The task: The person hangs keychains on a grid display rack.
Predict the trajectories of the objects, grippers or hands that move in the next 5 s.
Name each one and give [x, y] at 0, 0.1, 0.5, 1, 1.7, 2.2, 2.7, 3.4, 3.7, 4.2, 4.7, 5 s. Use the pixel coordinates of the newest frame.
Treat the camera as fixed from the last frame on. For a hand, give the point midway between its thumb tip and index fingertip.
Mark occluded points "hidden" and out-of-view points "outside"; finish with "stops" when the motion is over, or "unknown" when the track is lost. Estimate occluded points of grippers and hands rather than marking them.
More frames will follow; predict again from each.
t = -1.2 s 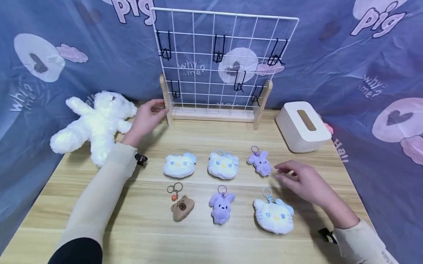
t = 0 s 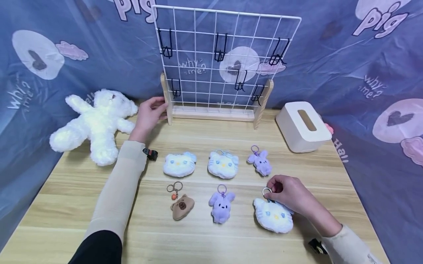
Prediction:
white cat plush keychain: [274, 216] [273, 216] [273, 215] [273, 213] [270, 195] [273, 170] [270, 146] [260, 132] [255, 126] [254, 122] stops
right hand: [271, 195] [272, 195] [271, 194] [274, 186] [283, 178] [290, 155] [288, 131] [275, 114] [271, 110] [269, 105] stops

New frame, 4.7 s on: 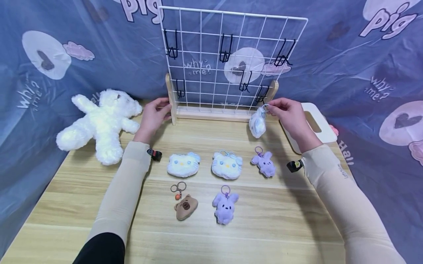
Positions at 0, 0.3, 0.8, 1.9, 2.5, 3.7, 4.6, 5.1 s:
right hand: [273, 104] [272, 103] [272, 102] [279, 109] [277, 126] [240, 172] [230, 191] [231, 193]

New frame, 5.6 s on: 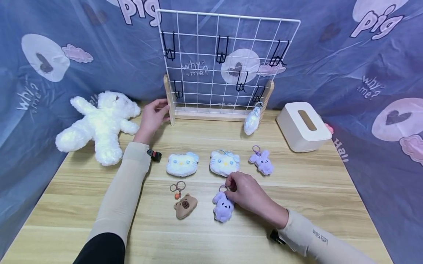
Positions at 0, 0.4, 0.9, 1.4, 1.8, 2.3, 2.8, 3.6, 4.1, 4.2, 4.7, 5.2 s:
purple plush keychain: [223, 207] [225, 207] [225, 206] [226, 204] [225, 193] [231, 173] [236, 148] [243, 125] [240, 112] [240, 111] [240, 109] [239, 103]
right hand: [232, 191] [233, 192] [232, 192] [233, 188] [236, 179] [243, 160] [247, 136] [254, 106] [253, 93] [253, 92] [252, 91] [251, 88]

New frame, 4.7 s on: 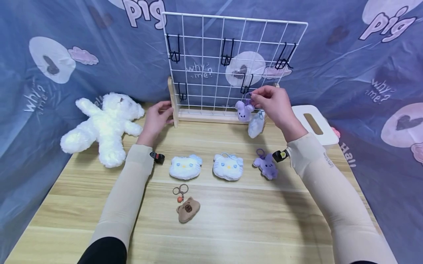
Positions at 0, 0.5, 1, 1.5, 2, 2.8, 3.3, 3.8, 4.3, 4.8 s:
right hand: [257, 94] [256, 91] [256, 90] [256, 91] [251, 104] [205, 161] [190, 183] [187, 191] stops

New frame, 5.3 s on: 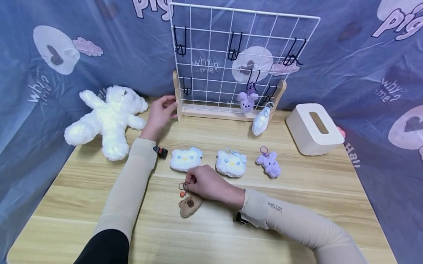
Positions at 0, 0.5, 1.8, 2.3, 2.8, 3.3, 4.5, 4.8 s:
brown capybara keychain: [190, 205] [190, 205] [184, 176] [185, 163] [188, 152] [187, 142] [184, 118] [183, 116]
right hand: [190, 190] [186, 186] [184, 165] [184, 151] [188, 136] [189, 124] [187, 101] [188, 97]

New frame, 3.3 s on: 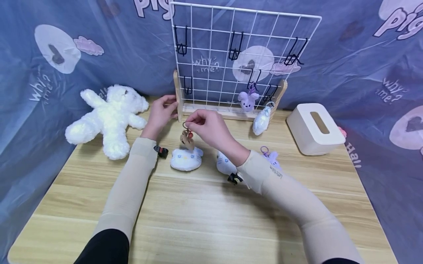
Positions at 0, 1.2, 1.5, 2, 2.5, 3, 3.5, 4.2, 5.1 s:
brown capybara keychain: [187, 142] [185, 118] [184, 115] [186, 110] [188, 106] [187, 104] [190, 105] stops
right hand: [189, 124] [188, 100] [189, 96] [193, 94] [192, 90] [193, 88] [197, 90] [213, 96] [261, 117]

